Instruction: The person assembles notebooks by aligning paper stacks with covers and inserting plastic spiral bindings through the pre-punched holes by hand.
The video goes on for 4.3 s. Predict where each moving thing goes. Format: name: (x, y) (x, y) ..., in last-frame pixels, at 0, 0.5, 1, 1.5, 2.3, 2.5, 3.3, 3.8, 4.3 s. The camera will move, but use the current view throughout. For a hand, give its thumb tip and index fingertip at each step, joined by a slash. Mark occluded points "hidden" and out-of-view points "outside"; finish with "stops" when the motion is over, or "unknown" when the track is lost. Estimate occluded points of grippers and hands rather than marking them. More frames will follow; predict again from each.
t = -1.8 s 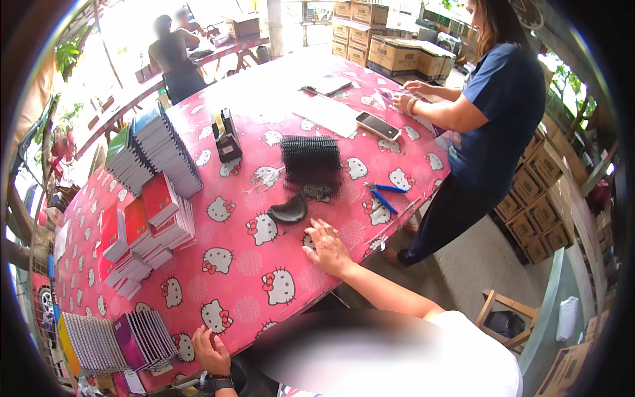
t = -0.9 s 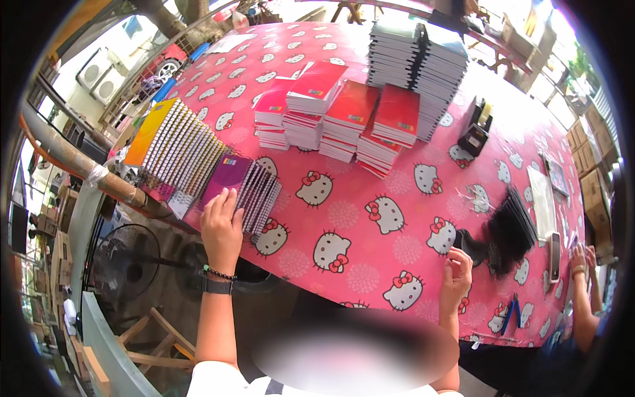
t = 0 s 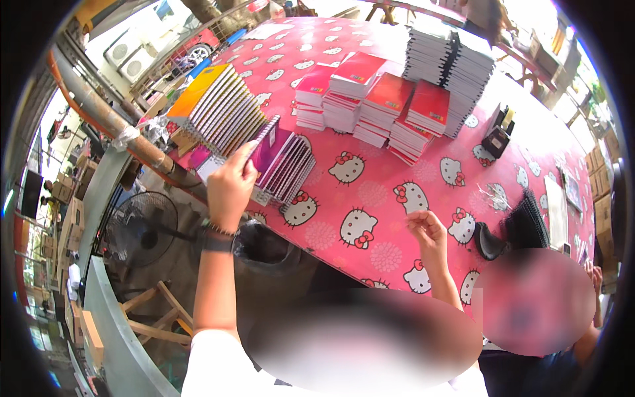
purple spiral notebook: (264, 147) (395, 244) (400, 257) (365, 228) (262, 144) stops
left hand: (251, 163)/(251, 140) (383, 256)/(372, 223) (394, 256)/(396, 236) (357, 236)/(358, 220) (267, 167)/(254, 153) (279, 169)/(269, 141) (282, 147)/(278, 134) (284, 129)/(279, 130) (315, 133)/(311, 110)
right hand: (412, 223)/(410, 214) (397, 247)/(400, 235) (400, 255)/(407, 244) (418, 256)/(416, 246) (426, 259)/(428, 254) (424, 264)/(427, 256) (427, 270)/(430, 258) (429, 269)/(432, 257) (423, 261)/(424, 255)

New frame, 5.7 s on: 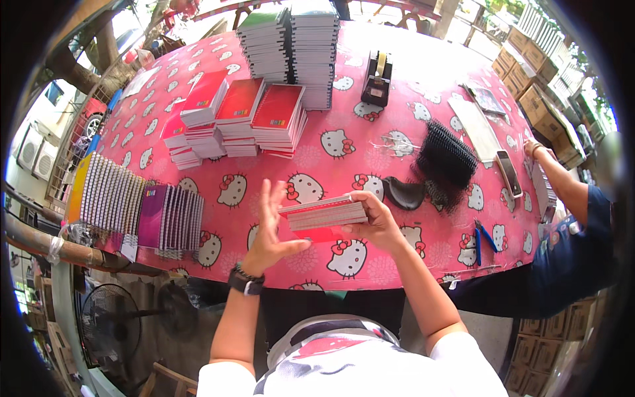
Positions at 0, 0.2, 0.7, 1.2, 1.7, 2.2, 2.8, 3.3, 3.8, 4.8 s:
stack of red unbound notebooks: (323, 217) (330, 220) (348, 177) (374, 106) stops
single red unbound notebook: hidden hidden hidden hidden (377, 114) (334, 221) (333, 237) (324, 247) stops
black plastic spiral coil: hidden hidden hidden hidden hidden hidden hidden (359, 245) (385, 257) (383, 257)
left hand: (308, 244)/(266, 180) (322, 235)/(279, 186) (345, 196)/(294, 152) (354, 172)/(345, 146) (342, 153)/(310, 127) (331, 222)/(320, 199) (346, 246)/(356, 234) (348, 253)/(353, 244) (352, 260)/(355, 253) (357, 257)/(355, 251)
right hand: (345, 228)/(347, 197) (352, 239)/(358, 193) (367, 191)/(376, 160) (387, 111)/(398, 102) (386, 120)/(398, 120) (363, 212)/(363, 211) (432, 171)/(438, 167) (363, 237)/(361, 217) (374, 261)/(371, 251) (376, 259)/(374, 251)

